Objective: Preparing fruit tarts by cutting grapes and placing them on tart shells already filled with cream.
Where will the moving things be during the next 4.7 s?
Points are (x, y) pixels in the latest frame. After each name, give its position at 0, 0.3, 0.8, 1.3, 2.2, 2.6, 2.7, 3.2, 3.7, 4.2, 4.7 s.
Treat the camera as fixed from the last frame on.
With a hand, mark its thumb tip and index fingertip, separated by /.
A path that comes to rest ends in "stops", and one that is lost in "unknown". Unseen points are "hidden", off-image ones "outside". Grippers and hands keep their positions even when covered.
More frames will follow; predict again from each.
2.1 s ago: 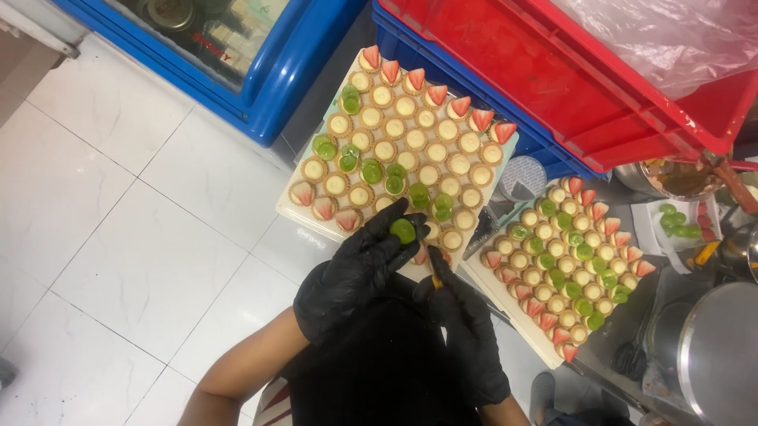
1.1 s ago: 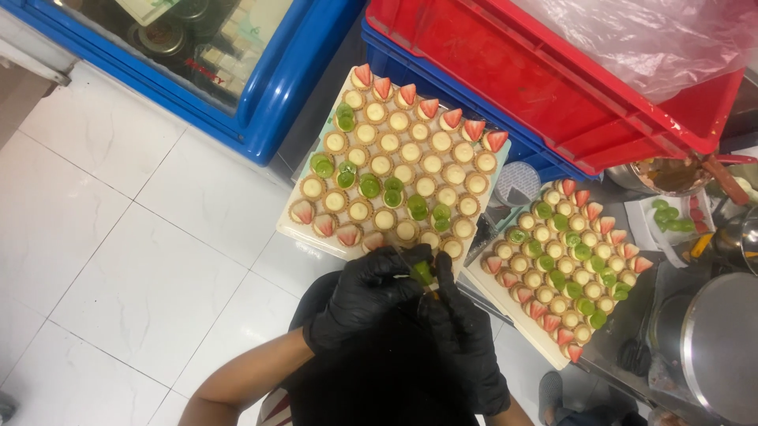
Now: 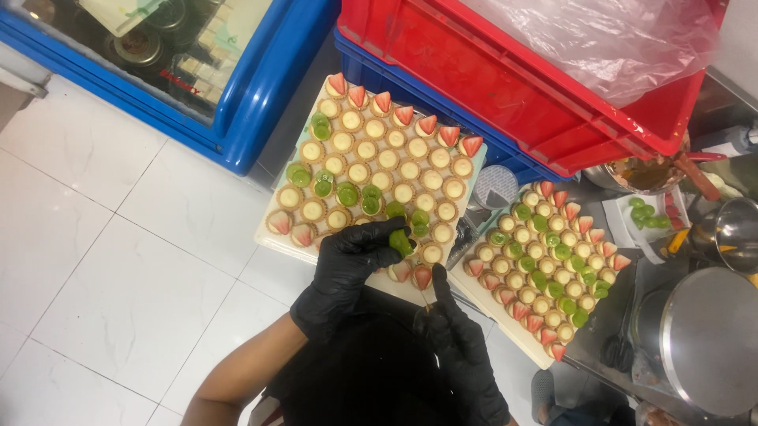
orange-handled knife: (428, 308) (431, 299) (437, 300) (428, 269) (423, 292) (420, 295) (420, 297) (415, 318) (407, 327) (557, 309) (617, 296)
green grape: (400, 243) (418, 261) (429, 275) (434, 282) (436, 289) (437, 290) (438, 290) (448, 297) (471, 322) (606, 355) (728, 364)
left hand: (397, 257)/(400, 225) (412, 277)/(416, 250) (418, 287)/(425, 256) (420, 297)/(429, 264) (414, 286)/(420, 278) (410, 286)/(419, 279) (410, 287)/(419, 279) (411, 291)/(424, 284) (450, 325)/(442, 321) (599, 328)/(592, 318) (672, 285)/(661, 284)
right hand: (432, 315)/(441, 272) (430, 305)/(442, 266) (434, 309)/(448, 264) (434, 302)/(446, 260) (437, 303)/(435, 276) (442, 298)/(434, 276) (445, 300)/(438, 275) (456, 314)/(463, 301) (473, 338)/(484, 326) (585, 354)/(592, 345) (693, 367)/(712, 363)

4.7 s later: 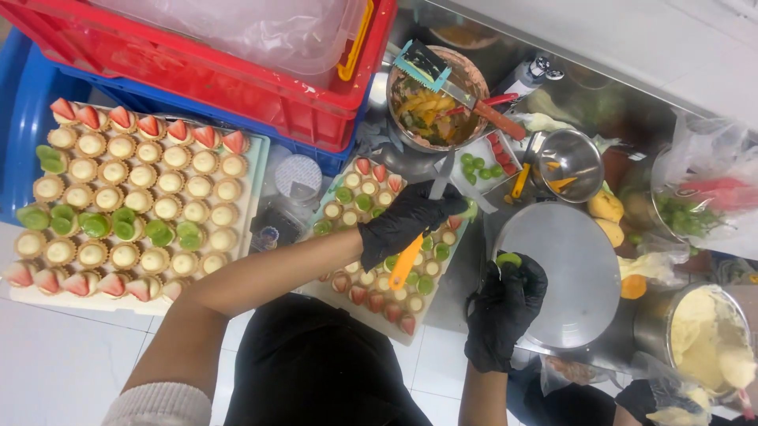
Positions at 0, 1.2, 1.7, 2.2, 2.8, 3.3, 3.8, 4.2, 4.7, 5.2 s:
orange-handled knife: (424, 231) (218, 346) (186, 314) (293, 239) (276, 225) (289, 217) (495, 197) (544, 179) (527, 159) (412, 263)
green grape: (508, 259) (258, 221) (239, 231) stops
green grape: hidden hidden hidden hidden hidden hidden hidden hidden (501, 164) (390, 253)
left hand: (461, 202)/(460, 204) (223, 306)/(257, 295) (166, 283)/(201, 269) (226, 270)/(232, 227) (188, 256)/(175, 233) (222, 260)/(215, 240) (336, 302)/(343, 280) (331, 308)/(334, 289) (372, 306)/(375, 283) (356, 275)/(364, 249)
right hand: (509, 272)/(522, 262) (264, 223)/(264, 212) (258, 238)/(254, 224) (280, 273)/(275, 254) (260, 236)/(260, 226) (269, 237)/(276, 223) (489, 186)/(485, 178) (504, 156)/(507, 157) (517, 147)/(513, 149) (396, 262)/(396, 248)

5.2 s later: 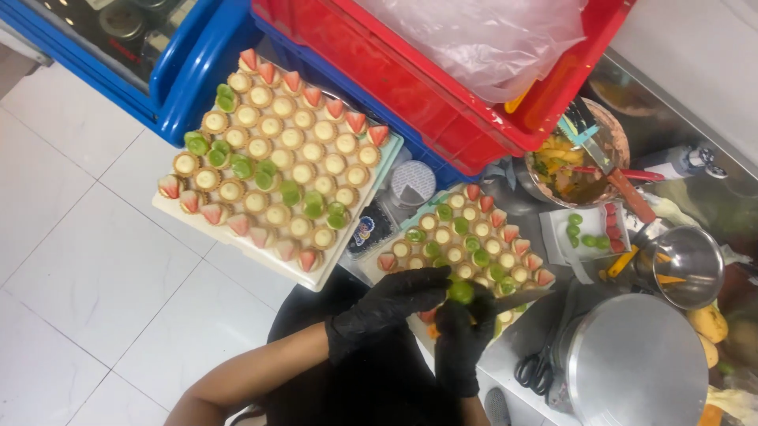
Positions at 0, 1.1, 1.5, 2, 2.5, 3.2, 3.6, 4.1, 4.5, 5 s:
orange-handled knife: (480, 311) (347, 248) (355, 259) (364, 264) (378, 266) (373, 270) (401, 277) (544, 266) (556, 232) (377, 282)
green grape: (461, 291) (333, 248) (337, 248) (334, 245) (334, 247) (346, 247) (360, 257) (365, 263) (362, 253) (356, 250)
left hand: (430, 301)/(442, 278) (328, 262)/(335, 242) (324, 260)/(334, 238) (318, 254)/(330, 233) (315, 255)/(326, 239) (332, 257)/(341, 234) (350, 270)/(364, 237) (360, 274)/(373, 247) (357, 265)/(370, 234) (351, 264)/(357, 240)
right hand: (464, 303)/(469, 289) (351, 272)/(350, 226) (361, 275)/(358, 231) (370, 265)/(360, 228) (381, 253)/(361, 238) (374, 279)/(373, 239) (383, 278)/(387, 236) (531, 237)/(539, 218) (550, 229)/(551, 196) (376, 290)/(385, 241)

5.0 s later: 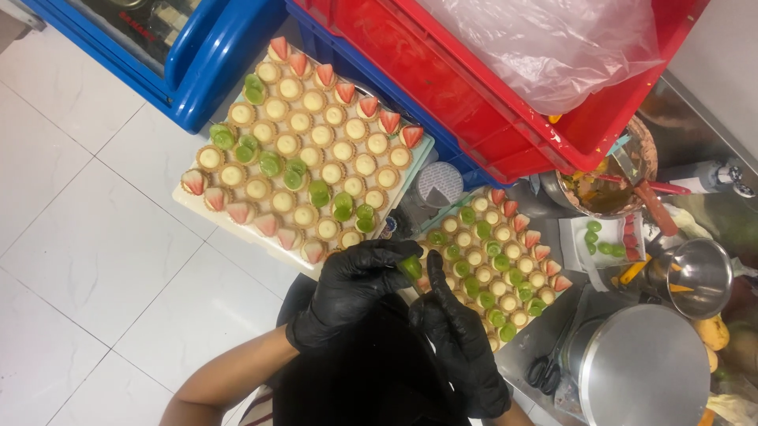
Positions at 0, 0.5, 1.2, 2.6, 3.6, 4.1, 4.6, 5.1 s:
orange-handled knife: (425, 301) (429, 292) (419, 288) (425, 185) (388, 283) (393, 292) (396, 298) (399, 313)
green grape: (410, 267) (414, 275) (402, 256) (257, 220) (367, 263) (373, 279) (378, 283) (362, 244)
left hand: (405, 282)/(411, 257) (403, 292)/(408, 267) (393, 266)/(402, 239) (262, 226)/(268, 200) (365, 270)/(370, 254) (369, 284)/(375, 270) (370, 288)/(378, 270) (361, 260)/(367, 217)
right hand: (424, 309)/(435, 259) (417, 302)/(430, 249) (424, 273)/(406, 266) (401, 184)/(405, 175) (392, 287)/(385, 244) (395, 302)/(393, 255) (396, 305)/(389, 262) (409, 326)/(398, 294)

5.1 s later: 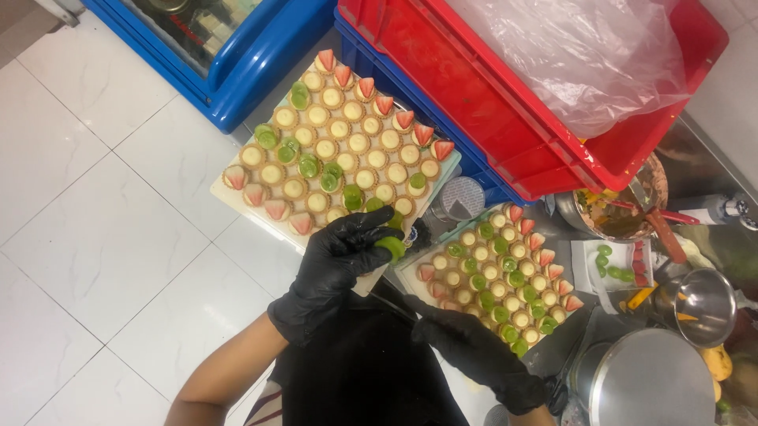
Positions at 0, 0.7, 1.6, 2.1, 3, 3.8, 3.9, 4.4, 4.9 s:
orange-handled knife: (415, 317) (450, 201) (505, 256) (643, 316) (625, 320) (479, 323) (470, 321) (453, 308) (431, 282)
green grape: (390, 247) (390, 219) hidden hidden (403, 170) stops
green grape: hidden hidden hidden hidden (633, 299) (466, 286) (453, 284) (441, 288) (419, 272)
left hand: (387, 263)/(393, 221) (384, 225)/(384, 201) (396, 164)/(399, 154) (423, 182)/(424, 170) (457, 306)/(461, 287) (455, 305)/(469, 273) (445, 300)/(457, 272) (431, 303)/(436, 280) (419, 288)/(421, 252)
right hand: (425, 331)/(415, 299) (428, 195)/(429, 189) (487, 246)/(494, 240) (629, 302)/(631, 298) (630, 302)/(638, 301) (479, 335)/(502, 283) (469, 335)/(488, 283) (445, 316)/(462, 271) (424, 300)/(430, 259)

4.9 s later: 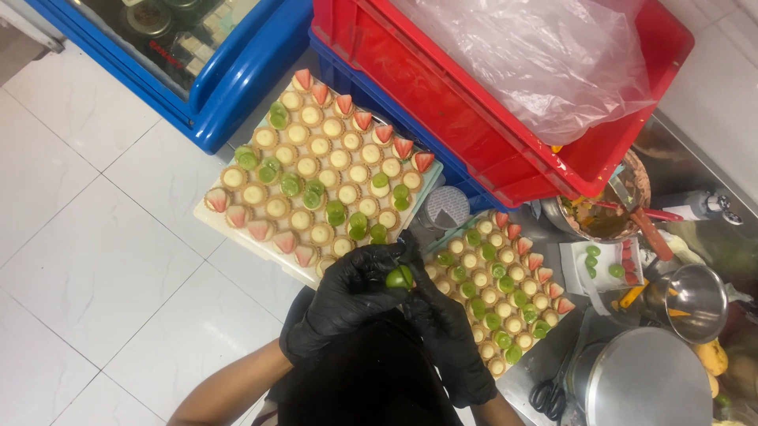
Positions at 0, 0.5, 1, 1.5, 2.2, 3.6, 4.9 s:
orange-handled knife: (415, 288) (401, 273) (381, 272) (391, 256) (409, 294) (404, 290) (357, 264)
green grape: (399, 278) (363, 263) (341, 266) (375, 247) (385, 260) (390, 268) (331, 256)
left hand: (399, 294)/(401, 259) (361, 250)/(374, 250) (338, 250)/(351, 248) (364, 247)/(374, 233) (385, 275)/(391, 248) (384, 279)/(387, 249) (325, 244)/(339, 238)
right hand: (409, 306)/(412, 264) (406, 263)/(402, 242) (391, 186)/(395, 180) (393, 273)/(390, 232) (405, 302)/(411, 253) (395, 290)/(406, 239) (371, 172)/(377, 168)

